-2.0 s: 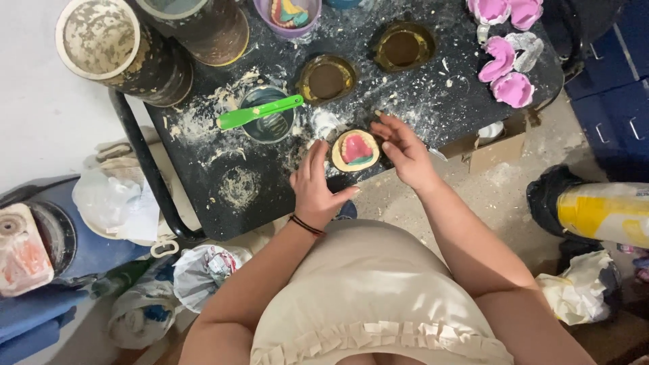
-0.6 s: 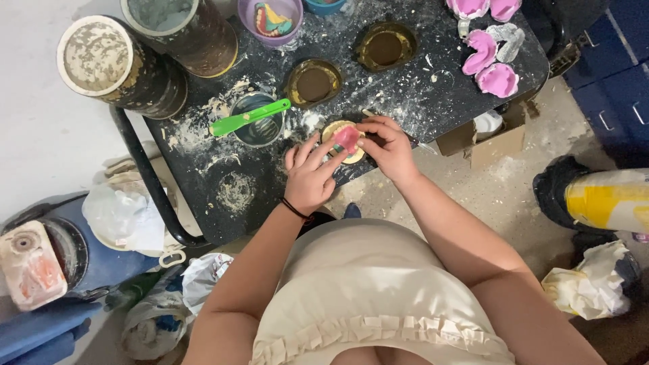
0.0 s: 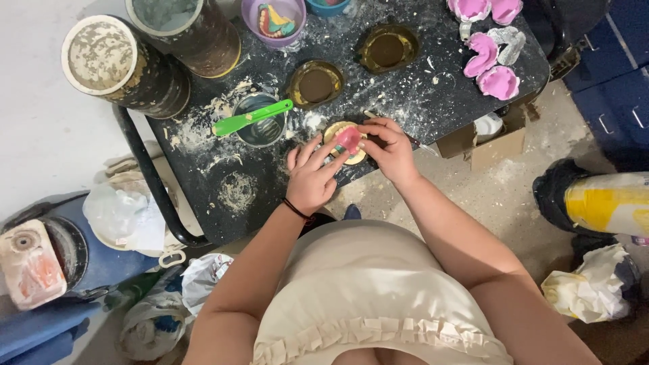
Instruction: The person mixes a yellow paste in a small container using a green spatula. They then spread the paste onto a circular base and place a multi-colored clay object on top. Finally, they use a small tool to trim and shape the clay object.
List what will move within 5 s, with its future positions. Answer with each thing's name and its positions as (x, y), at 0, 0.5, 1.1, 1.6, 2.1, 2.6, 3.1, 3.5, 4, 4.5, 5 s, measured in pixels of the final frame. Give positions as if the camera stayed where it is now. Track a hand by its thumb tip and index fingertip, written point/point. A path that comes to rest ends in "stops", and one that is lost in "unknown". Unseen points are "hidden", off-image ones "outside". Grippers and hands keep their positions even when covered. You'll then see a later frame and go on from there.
thin metal sculpting tool: hidden (386, 123) (393, 125) (383, 129) (388, 141) (389, 148) (377, 172) (297, 140) (349, 118) (380, 142) (381, 161)
left hand: (328, 170)/(350, 153) (329, 171)/(350, 155) (339, 171)/(340, 141) (344, 169)/(352, 118) (347, 169)/(346, 115) (355, 170)/(342, 118) (328, 180)/(315, 133) (280, 158)/(251, 88) (286, 149)/(259, 85) (332, 166)/(337, 116) (337, 167)/(338, 118)
right hand: (356, 143)/(359, 127) (391, 127)/(397, 111) (400, 138)/(399, 122) (384, 134)/(381, 127) (391, 144)/(387, 138) (394, 150)/(390, 145) (382, 174)/(379, 168) (301, 146)/(299, 139) (352, 132)/(353, 121) (388, 151)/(384, 141) (389, 169)/(384, 159)

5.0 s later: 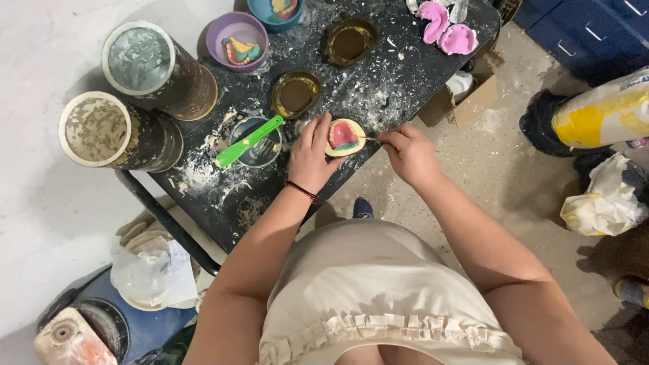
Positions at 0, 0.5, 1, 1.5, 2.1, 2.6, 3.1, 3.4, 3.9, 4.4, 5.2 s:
thin metal sculpting tool: (378, 140) (383, 152) (367, 167) (288, 148) (394, 110) (381, 127) (386, 128) (384, 124) (378, 119) (367, 128) (386, 116)
left hand: (340, 159)/(328, 114) (355, 160)/(337, 119) (345, 173)/(326, 129) (282, 160)/(239, 109) (332, 171)/(319, 126) (355, 183)/(317, 120) (350, 175)/(314, 117) (352, 184)/(313, 129) (347, 173)/(331, 137) (348, 172)/(336, 141) (349, 174)/(339, 142)
right hand: (388, 145)/(381, 138) (389, 157)/(383, 150) (370, 171)/(365, 164) (293, 155)/(289, 148) (396, 117)/(395, 120) (381, 116)/(375, 120) (385, 126)/(379, 130) (382, 112)/(376, 120) (364, 126)/(367, 118) (347, 138)/(350, 121) (385, 120)/(384, 112)

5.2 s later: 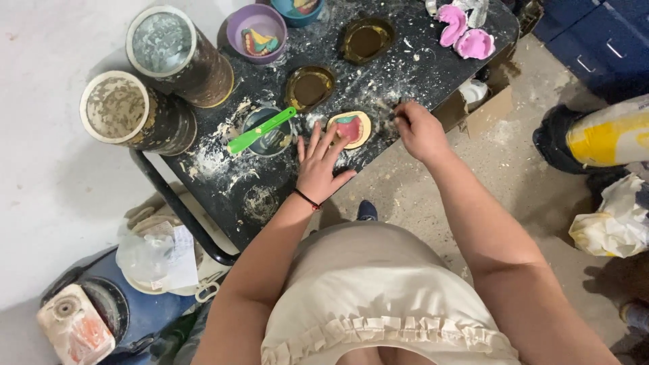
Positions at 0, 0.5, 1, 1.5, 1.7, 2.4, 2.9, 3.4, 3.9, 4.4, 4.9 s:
thin metal sculpting tool: (398, 115) (392, 115) (395, 126) (384, 148) (371, 157) (381, 136) (389, 122) (392, 138) (391, 137) (386, 156) (326, 146)
left hand: (356, 169)/(349, 137) (356, 172)/(355, 143) (356, 172)/(355, 143) (355, 174)/(354, 144) (341, 176)/(335, 144) (293, 144)/(262, 94) (349, 162)/(346, 111) (348, 155)/(342, 101) (352, 154)/(338, 101) (355, 158)/(340, 109) (290, 157)/(250, 101)
right hand: (396, 119)/(396, 111) (384, 120)/(378, 114) (391, 124)/(383, 121) (386, 151)/(378, 146) (372, 160)/(367, 152) (330, 139)/(324, 136) (394, 126)/(386, 118) (393, 142)/(388, 137) (390, 141)/(386, 136) (387, 158)/(382, 151) (329, 153)/(324, 142)

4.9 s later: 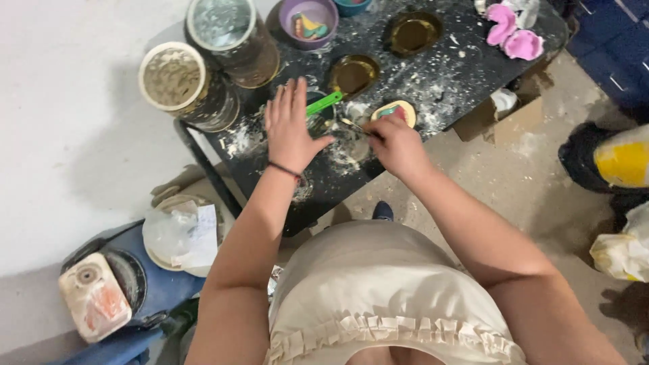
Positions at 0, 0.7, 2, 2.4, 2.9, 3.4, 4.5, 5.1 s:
thin metal sculpting tool: (367, 131) (340, 118) (428, 136) (434, 130) (431, 106) (441, 142) (432, 116) (431, 128)
left hand: (330, 139)/(302, 79) (335, 126)/(315, 70) (375, 183)/(375, 163) (375, 182)/(374, 164) (375, 183)/(373, 164) (374, 179)/(373, 160) (381, 161)/(373, 108) (380, 149)/(385, 94)
right hand: (369, 139)/(366, 127) (351, 122)/(357, 128) (424, 140)/(426, 133) (429, 133)/(431, 126) (432, 111)/(428, 103) (435, 149)/(437, 138) (426, 125)/(425, 111) (432, 131)/(426, 123)

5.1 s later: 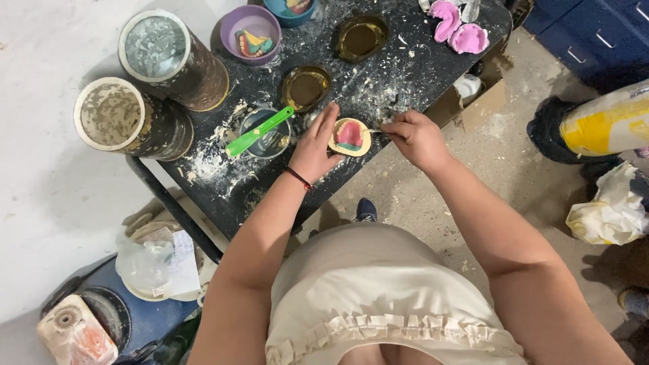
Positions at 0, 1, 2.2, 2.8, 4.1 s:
thin metal sculpting tool: (389, 131) (391, 159) (288, 141) (395, 120) (395, 124)
left hand: (341, 157)/(337, 104) (361, 164)/(344, 118) (277, 155)/(248, 106) (329, 195)/(322, 169) (336, 184)/(332, 173)
right hand: (390, 133)/(383, 127) (393, 164)/(387, 155) (303, 137)/(309, 148) (396, 128)/(394, 122) (392, 126)/(391, 126)

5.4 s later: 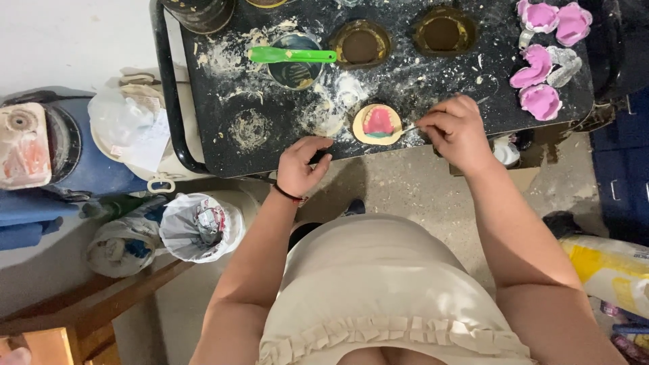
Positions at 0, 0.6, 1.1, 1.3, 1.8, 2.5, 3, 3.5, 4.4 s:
thin metal sculpting tool: (426, 123) (428, 118) (430, 118) (434, 117) (427, 113) (428, 135) (426, 147) (421, 136) (435, 142)
left hand: (327, 153)/(331, 139) (327, 152)/(331, 139) (328, 153)/(331, 141) (328, 153)/(331, 141) (327, 154)/(332, 142) (359, 146)/(354, 91) (367, 150)/(362, 100) (347, 165)/(345, 130) (341, 162)/(342, 137)
right hand: (422, 125)/(421, 125) (421, 124)/(419, 121) (422, 124)/(421, 121) (424, 122)/(424, 117) (427, 115)/(423, 114) (427, 137)/(425, 133) (424, 149)/(422, 146) (418, 141)/(416, 136) (430, 141)/(429, 140)

